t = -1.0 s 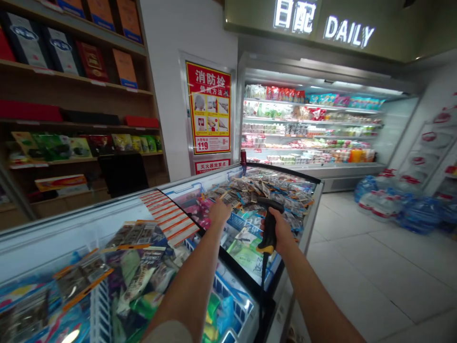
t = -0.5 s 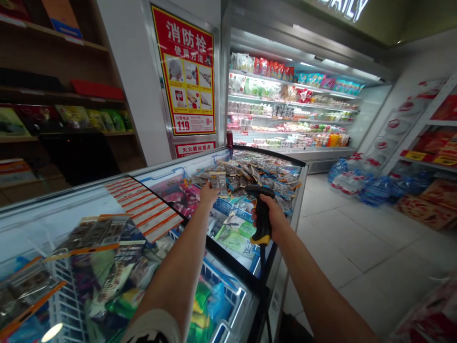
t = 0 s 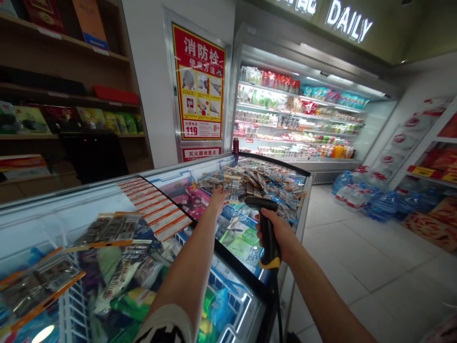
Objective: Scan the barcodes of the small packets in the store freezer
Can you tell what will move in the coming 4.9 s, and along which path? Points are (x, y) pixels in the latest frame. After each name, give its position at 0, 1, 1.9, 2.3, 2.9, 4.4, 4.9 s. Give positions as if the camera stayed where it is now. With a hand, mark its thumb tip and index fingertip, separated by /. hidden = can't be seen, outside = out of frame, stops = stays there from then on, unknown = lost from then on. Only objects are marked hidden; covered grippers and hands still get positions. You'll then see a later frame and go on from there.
black and yellow barcode scanner: (268, 229) (288, 222) (294, 222) (272, 221) (264, 228) (280, 219) (285, 218)
small orange-edged snack packet: (231, 188) (146, 205) (138, 221) (138, 221) (138, 221) hidden hidden
small orange-edged snack packet: hidden hidden hidden (239, 196) (221, 189) hidden (149, 216)
left hand: (230, 191)/(230, 185) (147, 205)/(144, 201) (248, 211)/(243, 209) (237, 202)/(236, 202) (221, 196)/(220, 193) unknown
right hand: (261, 210)/(258, 218) (282, 203)/(280, 211) (289, 205)/(286, 212) (267, 202)/(263, 210) (257, 208)/(254, 217) (273, 201)/(271, 209) (279, 201)/(278, 208)

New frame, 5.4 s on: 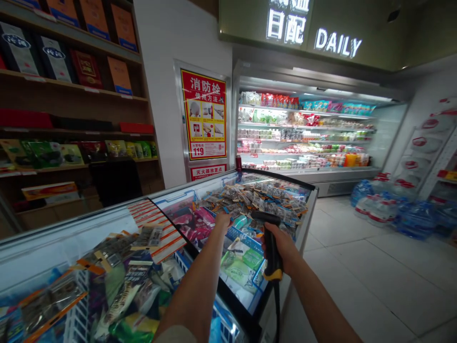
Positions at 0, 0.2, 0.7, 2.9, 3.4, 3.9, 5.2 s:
black and yellow barcode scanner: (271, 243) (261, 244) (253, 251) (265, 248) (260, 256) (258, 266) (294, 248)
small orange-edged snack packet: hidden hidden hidden hidden hidden (215, 221) (122, 244)
left hand: (228, 206)/(229, 206) (215, 211)/(217, 212) (211, 215)/(213, 213) (219, 225)/(213, 223) unknown
right hand: (265, 223)/(262, 231) (256, 223)/(252, 231) (245, 226)/(242, 237) (258, 225)/(255, 234) (252, 232)/(250, 241) (248, 241)/(246, 251) (287, 227)/(285, 235)

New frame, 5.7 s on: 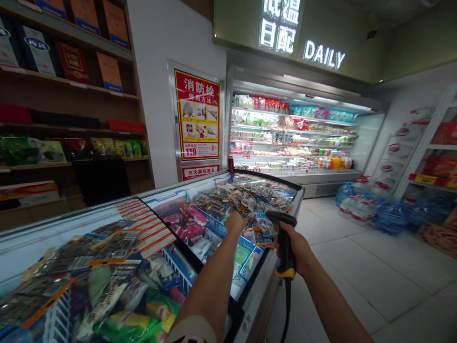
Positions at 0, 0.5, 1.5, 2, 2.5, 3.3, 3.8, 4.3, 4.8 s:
black and yellow barcode scanner: (285, 243) (263, 252) (260, 243) (263, 242) (268, 244) (266, 246) (268, 245) (274, 241) (281, 245)
small orange-edged snack packet: hidden (225, 213) (140, 227) (143, 237) (143, 237) (143, 237) hidden hidden hidden
small orange-edged snack packet: hidden hidden hidden hidden (225, 211) (189, 209) hidden hidden hidden
left hand: (249, 220)/(242, 219) (221, 213)/(221, 213) (133, 225)/(128, 223) (195, 210)/(191, 203) (218, 208)/(218, 208) (180, 212)/(182, 211) unknown
right hand: (280, 222)/(276, 230) (256, 228)/(252, 238) (254, 223)/(252, 233) (258, 223)/(256, 232) (261, 223)/(259, 233) (259, 224)/(258, 234) (263, 225)/(261, 233) (268, 222)/(266, 229) (274, 225)/(271, 233)

